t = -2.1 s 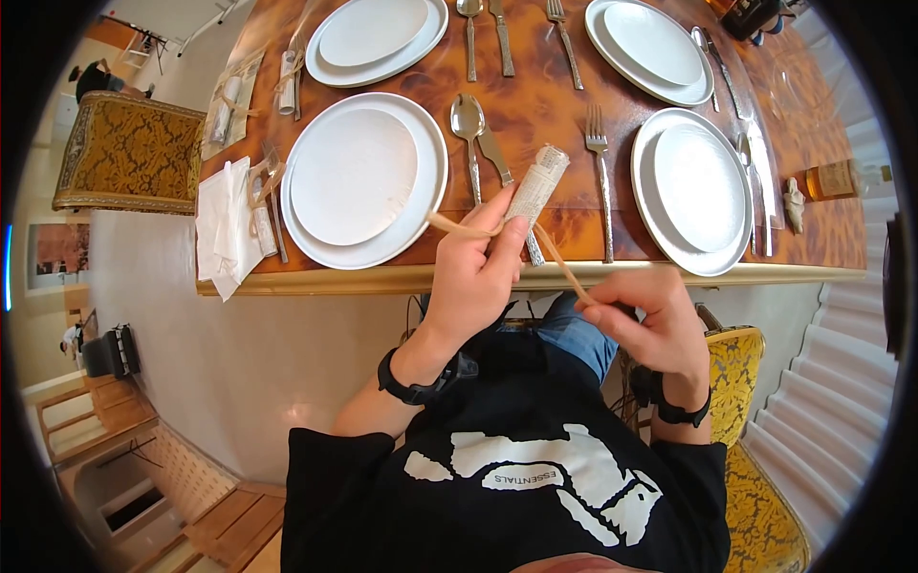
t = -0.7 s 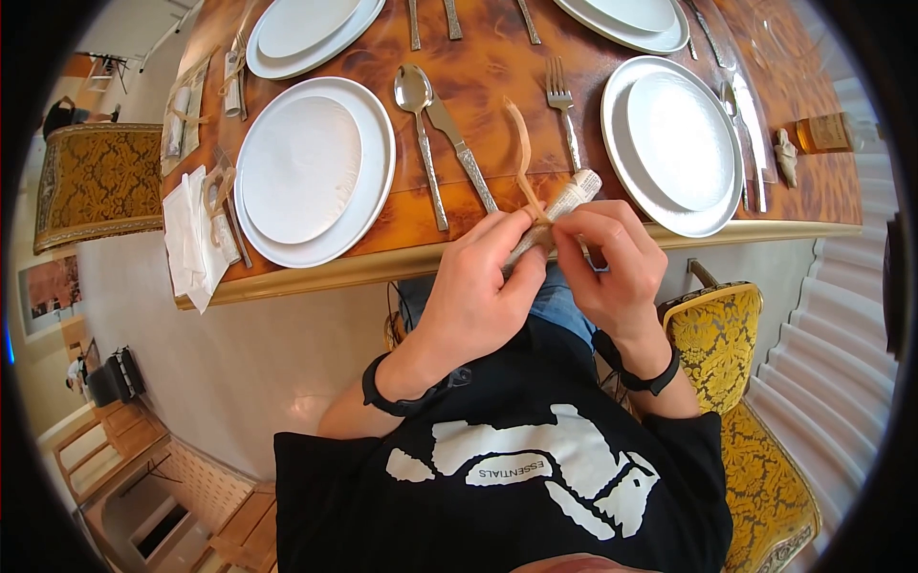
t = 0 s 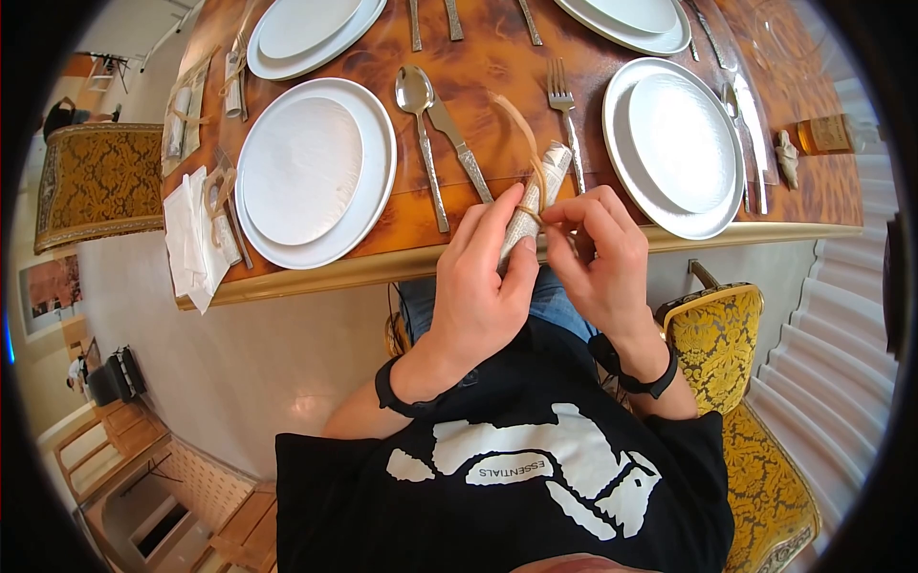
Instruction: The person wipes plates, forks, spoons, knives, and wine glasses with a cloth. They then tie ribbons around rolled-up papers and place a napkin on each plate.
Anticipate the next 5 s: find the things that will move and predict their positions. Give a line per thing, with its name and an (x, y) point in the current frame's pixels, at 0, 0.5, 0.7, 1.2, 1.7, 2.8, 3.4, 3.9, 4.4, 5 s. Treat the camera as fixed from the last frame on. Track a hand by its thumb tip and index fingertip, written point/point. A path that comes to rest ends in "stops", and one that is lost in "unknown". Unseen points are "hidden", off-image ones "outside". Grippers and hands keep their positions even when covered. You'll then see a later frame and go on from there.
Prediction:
rolled printed paper: (532, 205) (549, 192) (549, 194) (546, 198) (535, 251) (532, 248) (547, 124) (548, 129) (559, 145) (559, 145)
tan ribbon: (536, 212) (538, 217) (538, 214) (531, 226) (531, 233) (532, 239) (535, 124) (533, 131) (553, 142) (553, 142)
rolled illustrated paper: (178, 120) (178, 120) (178, 120) (178, 120) (178, 120) (178, 120) (178, 120) (174, 109) (138, 87) (490, 186)
tan ribbon: (182, 116) (182, 116) (182, 116) (182, 116) (182, 116) (182, 116) (182, 116) (177, 120) (169, 126) (489, 328)
left hand: (527, 240)/(520, 192) (522, 238)/(533, 211) (529, 243)/(534, 224) (512, 240)/(512, 232) (500, 253)/(506, 235) (493, 271)/(505, 250) (414, 253)/(416, 226) (184, 109)/(166, 121) (159, 106)/(156, 103) (510, 268)/(511, 185)
right hand: (553, 233)/(555, 219) (553, 237)/(545, 237) (555, 236)/(546, 235) (560, 245)/(557, 229) (566, 227)/(559, 209) (578, 226)/(586, 204) (554, 147)/(564, 87) (547, 151)/(549, 88) (551, 135)/(547, 58) (521, 218)/(534, 57)

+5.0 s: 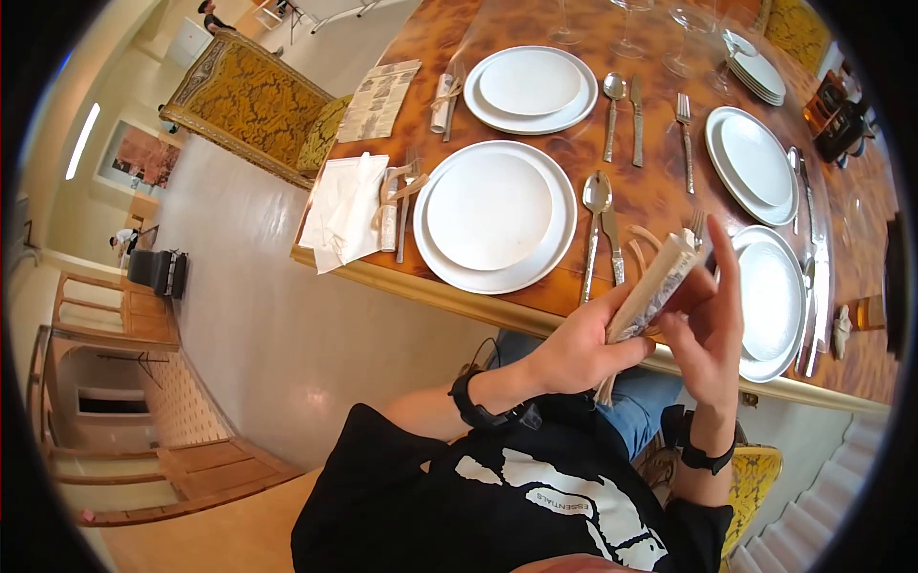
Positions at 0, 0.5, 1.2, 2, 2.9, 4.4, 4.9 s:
rolled illustrated paper: (648, 291) (621, 278) (679, 338) (636, 309) (638, 304) (655, 317) (659, 314)
tan ribbon: (607, 387) hidden hidden (706, 289) (629, 348) (638, 323) (652, 321)
left hand: (646, 347)/(663, 295) (645, 324)/(642, 308) (663, 375)/(663, 324) (643, 347)/(645, 341) (628, 329)/(635, 303) (641, 352)/(645, 336) (641, 345)/(650, 311)
right hand: (668, 316)/(709, 223) (747, 314)/(745, 286) (682, 304)/(687, 300) (708, 312)/(711, 276) (638, 388)/(639, 381) (651, 339)/(656, 327) (660, 336)/(673, 327)

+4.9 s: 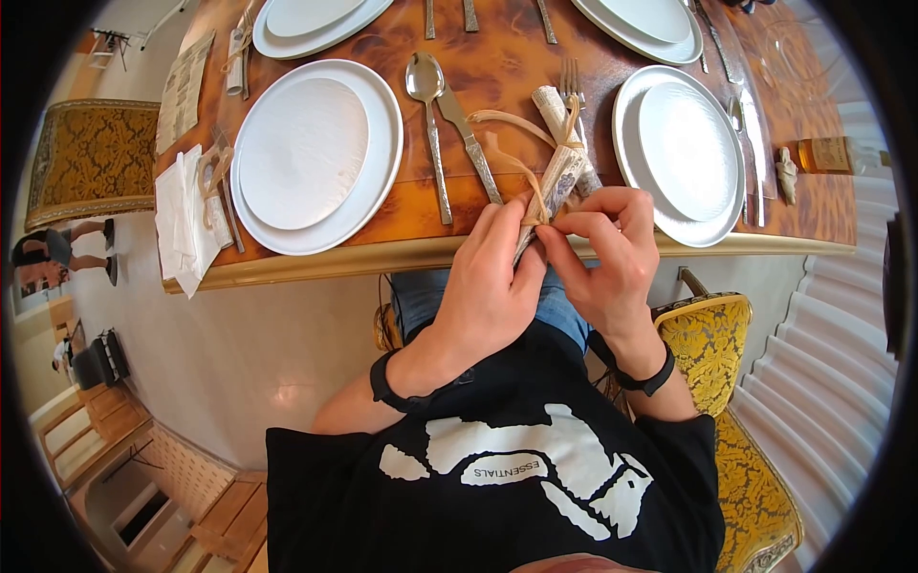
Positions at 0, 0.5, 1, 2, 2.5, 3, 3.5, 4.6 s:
rolled illustrated paper: (545, 201) (539, 203) (540, 206) (551, 240) (529, 280) (430, 230) (500, 190) outside
tan ribbon: (538, 212) (534, 209) (539, 216) (550, 228) (551, 244) (465, 202) (516, 173) outside
left hand: (533, 248)/(530, 200) (535, 258)/(526, 201) (535, 257)/(527, 195) (511, 238)/(512, 226) (567, 305)/(548, 208) (442, 241)/(433, 193) (465, 263)/(451, 163) (306, 283)/(314, 299)
right hand: (554, 230)/(567, 216) (555, 225)/(557, 211) (560, 221)/(568, 215) (581, 222)/(579, 215) (576, 236)/(590, 224) (570, 204)/(576, 172) (460, 235)/(484, 165) (756, 137)/(745, 136)

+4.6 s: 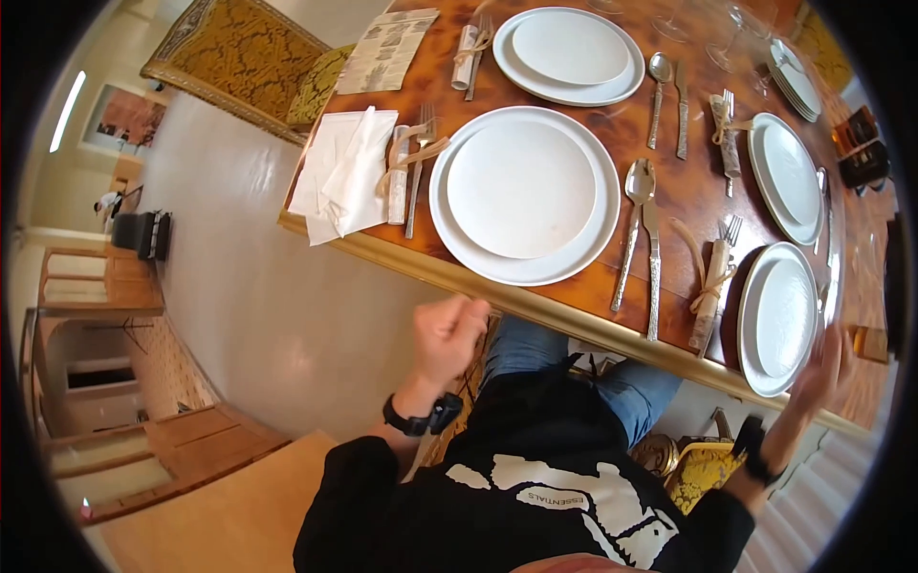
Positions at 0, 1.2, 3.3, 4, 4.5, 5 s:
white paper napkin: (356, 172) (523, 133) (528, 191) stops
white paper napkin: hidden (373, 184) (354, 163) (308, 120) (690, 365) (783, 313)
white paper napkin: hidden hidden (342, 156) (267, 116) (698, 304) (696, 278)
left hand: (485, 304)/(480, 321) (480, 188)/(505, 171) (350, 183)/(343, 184) (278, 155)/(276, 151) (640, 356)/(657, 353) (663, 322)/(678, 314)
right hand: (831, 327)/(825, 324) (774, 410)/(755, 431) (770, 415)/(751, 437) (777, 409)/(762, 424) (717, 375)/(732, 334) (796, 353)/(800, 332)

